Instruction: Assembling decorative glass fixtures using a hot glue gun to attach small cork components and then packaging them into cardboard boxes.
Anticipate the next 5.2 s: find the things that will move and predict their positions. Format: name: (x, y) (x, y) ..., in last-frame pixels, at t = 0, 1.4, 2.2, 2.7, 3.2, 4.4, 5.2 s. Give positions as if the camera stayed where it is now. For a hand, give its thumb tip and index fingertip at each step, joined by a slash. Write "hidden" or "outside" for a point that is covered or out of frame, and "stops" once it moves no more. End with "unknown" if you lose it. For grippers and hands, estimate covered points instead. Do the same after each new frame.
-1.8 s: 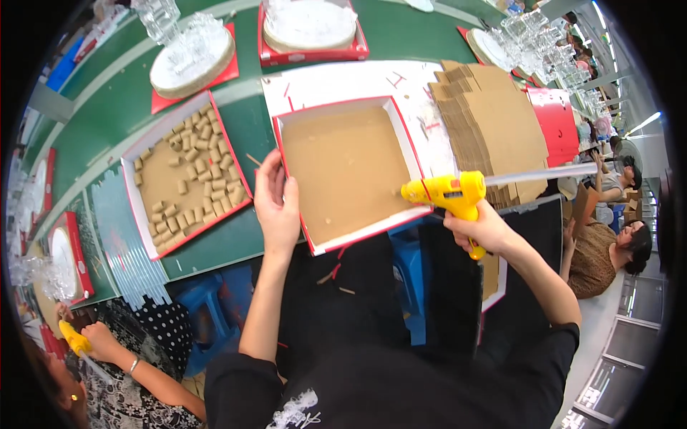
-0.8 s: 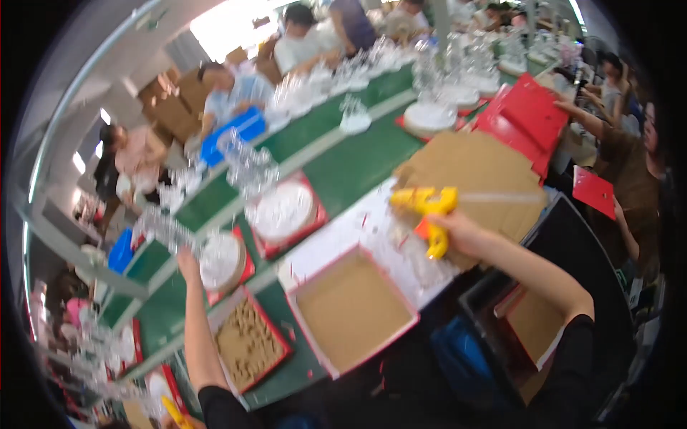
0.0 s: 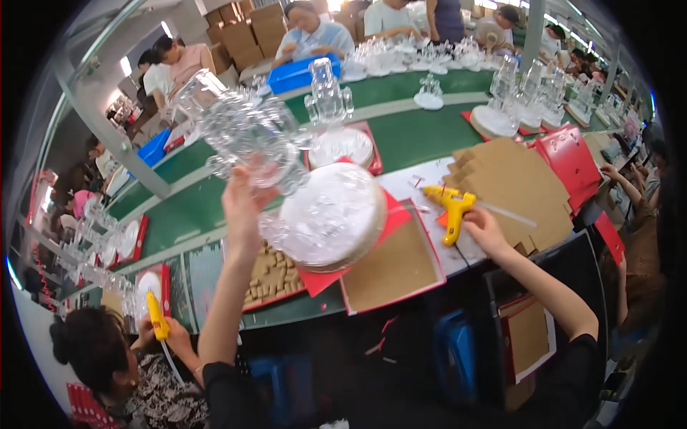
red cardboard box tray: (395, 263) (381, 279) (393, 277) (389, 268) (387, 271) (384, 273) (362, 322)
clear nutcracker figure on round white base: (306, 193) (378, 241) (394, 249) (391, 240) (391, 247) (386, 246) (406, 341)
left hand: (231, 170)/(249, 160) (337, 219)/(349, 221) (370, 247)/(381, 241) (351, 233)/(352, 231) (371, 327)/(361, 307) (335, 319)/(337, 308) (335, 310)/(366, 297)
right hand: (462, 221)/(459, 212) (431, 261)/(429, 248) (394, 228)/(386, 214) (405, 222)/(396, 212) (430, 298)/(441, 292) (376, 238)/(384, 183) (439, 396)/(436, 336)

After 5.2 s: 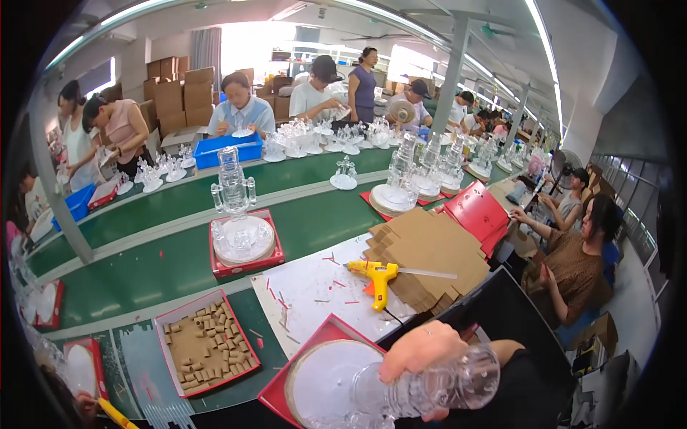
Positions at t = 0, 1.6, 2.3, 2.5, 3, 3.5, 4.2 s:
yellow hot glue gun: (378, 273) (384, 271) (408, 262) (407, 291) (392, 331) stops
red cardboard box tray: (322, 384) (323, 315) stops
clear nutcracker figure on round white base: (370, 390) (321, 284) stops
small brown cork tube: hidden hidden hidden (290, 349) (309, 351) stops
left hand: (288, 380)/(314, 364) (238, 360)/(236, 351) (238, 366)/(229, 354) (291, 355)/(281, 339) (307, 353)/(306, 345) (311, 355)/(308, 346) (313, 359)/(305, 346)
right hand: (425, 420)/(405, 369) (390, 284)/(387, 289) (408, 283)/(393, 274) (414, 325)/(402, 316) (401, 360)/(393, 356) stops

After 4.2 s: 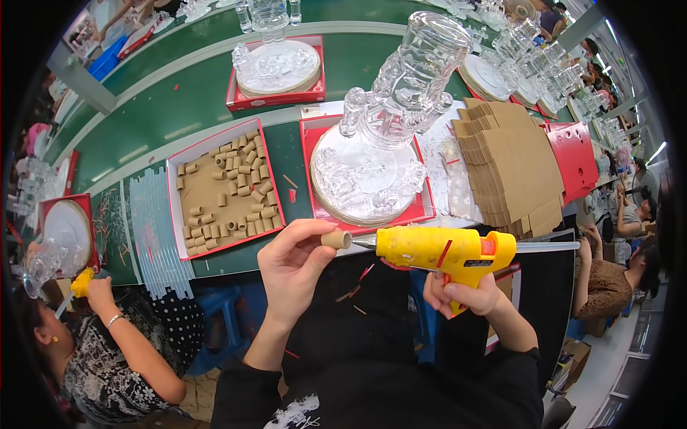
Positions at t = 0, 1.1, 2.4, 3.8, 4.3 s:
yellow hot glue gun: (455, 253) (476, 176) stops
small brown cork tube: (337, 240) (351, 252) (455, 200) (439, 217) (434, 216)
left hand: (335, 250)/(330, 226) (353, 260)/(352, 242) (424, 221)/(433, 212) (420, 224)/(425, 211) (421, 223)/(426, 209)
right hand: (446, 287)/(442, 283) (484, 194)/(477, 197) (464, 202)/(457, 197) (445, 223)/(440, 211) (443, 222)/(437, 210)

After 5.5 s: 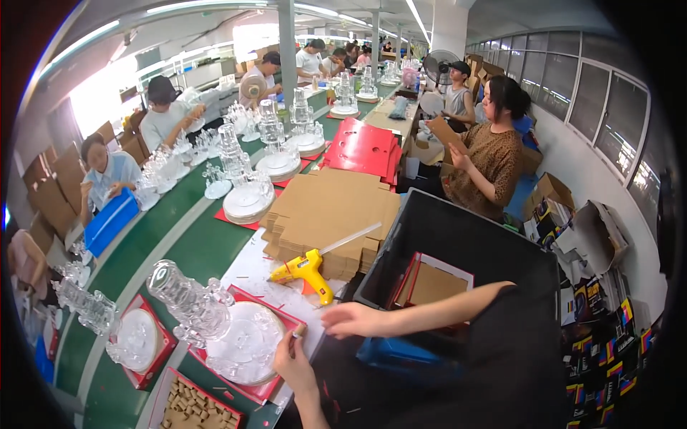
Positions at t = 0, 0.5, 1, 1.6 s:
right hand: (333, 333)/(322, 326) (405, 395)/(402, 392) (375, 401)/(367, 394) (420, 384)/(421, 376)

